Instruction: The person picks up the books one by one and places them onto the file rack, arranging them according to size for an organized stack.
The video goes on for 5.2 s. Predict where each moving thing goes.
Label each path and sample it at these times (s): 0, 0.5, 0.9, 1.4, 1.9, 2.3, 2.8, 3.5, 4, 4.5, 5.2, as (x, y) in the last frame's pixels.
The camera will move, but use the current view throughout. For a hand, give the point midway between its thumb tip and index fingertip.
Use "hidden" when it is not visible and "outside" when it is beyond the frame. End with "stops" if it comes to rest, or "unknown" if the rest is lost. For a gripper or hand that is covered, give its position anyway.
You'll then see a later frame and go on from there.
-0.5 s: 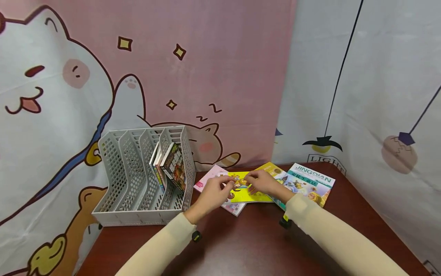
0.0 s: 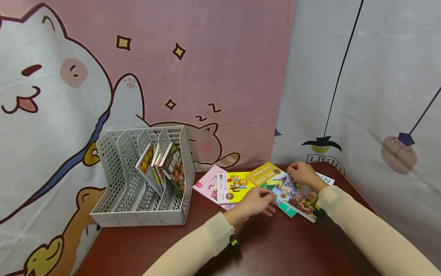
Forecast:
white JINGDIAN fairy-tale book: (302, 193) (302, 193) (300, 192) (300, 194) (298, 195) (291, 190) (267, 176) (240, 177) (240, 180) (246, 187) (246, 194)
left hand: (280, 198) (297, 205) (296, 205) (295, 204) (283, 204) (272, 196) (245, 176) (216, 172) (217, 175) (223, 177) (239, 186)
right hand: (290, 170) (315, 169) (317, 169) (318, 173) (320, 172) (314, 167) (292, 162) (263, 164) (263, 166) (264, 167) (259, 166)

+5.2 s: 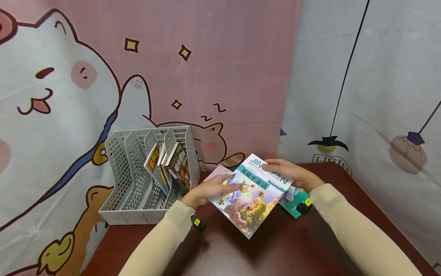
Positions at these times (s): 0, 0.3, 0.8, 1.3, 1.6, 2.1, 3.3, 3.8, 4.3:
white JINGDIAN fairy-tale book: (250, 193) (249, 185) (246, 164) (245, 163) (241, 168) (236, 174) (203, 177) (174, 178) (152, 181)
left hand: (244, 185) (242, 179) (238, 164) (236, 164) (232, 165) (223, 147) (196, 150) (164, 151) (141, 157)
right hand: (264, 166) (270, 156) (260, 159) (259, 161) (257, 164) (252, 167) (231, 198) (208, 198) (189, 197)

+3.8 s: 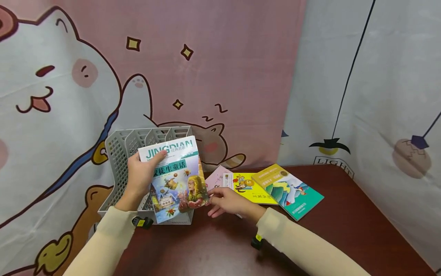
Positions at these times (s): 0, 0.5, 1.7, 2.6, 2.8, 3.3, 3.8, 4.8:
white JINGDIAN fairy-tale book: (174, 179) (152, 181) (103, 180) (105, 158) (109, 157) (123, 163) (124, 168) (117, 169)
left hand: (165, 152) (141, 157) (85, 158) (91, 138) (98, 139) (116, 150) (124, 159) (170, 156)
right hand: (208, 200) (190, 198) (189, 197) (190, 198) (190, 198) (189, 198) (189, 197) (201, 197)

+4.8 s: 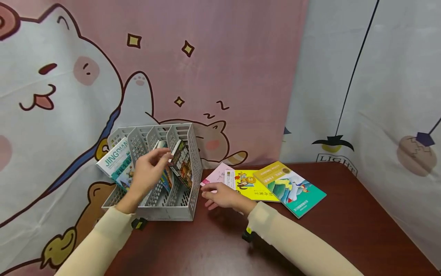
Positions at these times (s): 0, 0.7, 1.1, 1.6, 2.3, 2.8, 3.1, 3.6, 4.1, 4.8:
teal and mustard-yellow book: (289, 188) (289, 188) (289, 188) (289, 188) (289, 188) (280, 181) (271, 175) (252, 167) (246, 168) (244, 168)
left hand: (172, 153) (229, 178) (250, 183) (285, 206) (287, 199) (277, 192) (260, 183) (237, 174) (232, 171) (231, 171)
right hand: (203, 194) (254, 186) (292, 183) (315, 183) (313, 182) (304, 179) (291, 175) (269, 169) (262, 169) (261, 170)

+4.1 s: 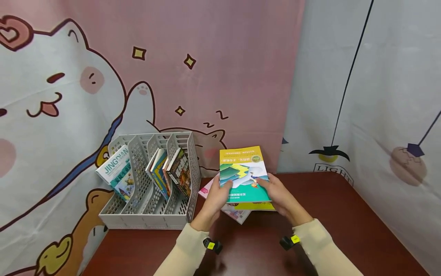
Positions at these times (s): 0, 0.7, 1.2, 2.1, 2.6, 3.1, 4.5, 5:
teal and mustard-yellow book: (244, 174) (242, 174) (243, 174) (241, 178) (241, 179) (242, 186) (243, 173) (248, 173)
left hand: (230, 178) (229, 178) (230, 178) (230, 178) (228, 172) (226, 168) stops
right hand: (260, 177) (258, 177) (259, 177) (258, 179) (258, 179) (260, 180) (269, 169) (272, 168)

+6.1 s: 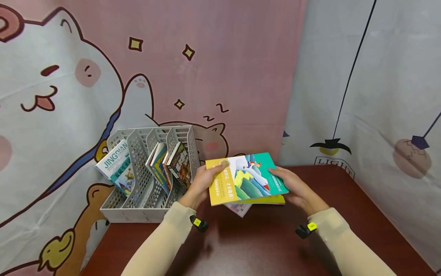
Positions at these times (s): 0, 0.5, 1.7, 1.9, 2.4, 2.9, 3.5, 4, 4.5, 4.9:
teal and mustard-yellow book: (245, 178) (241, 172) (253, 182) (248, 188) (248, 183) (246, 173) (245, 169) (243, 173) (239, 177) (231, 179)
left hand: (226, 166) (225, 163) (235, 167) (244, 175) (247, 176) (239, 166) (237, 164) (231, 157) (226, 149) (222, 153)
right hand: (271, 169) (273, 165) (271, 164) (265, 166) (263, 162) (258, 164) (259, 168) (257, 171) (253, 173) (246, 179)

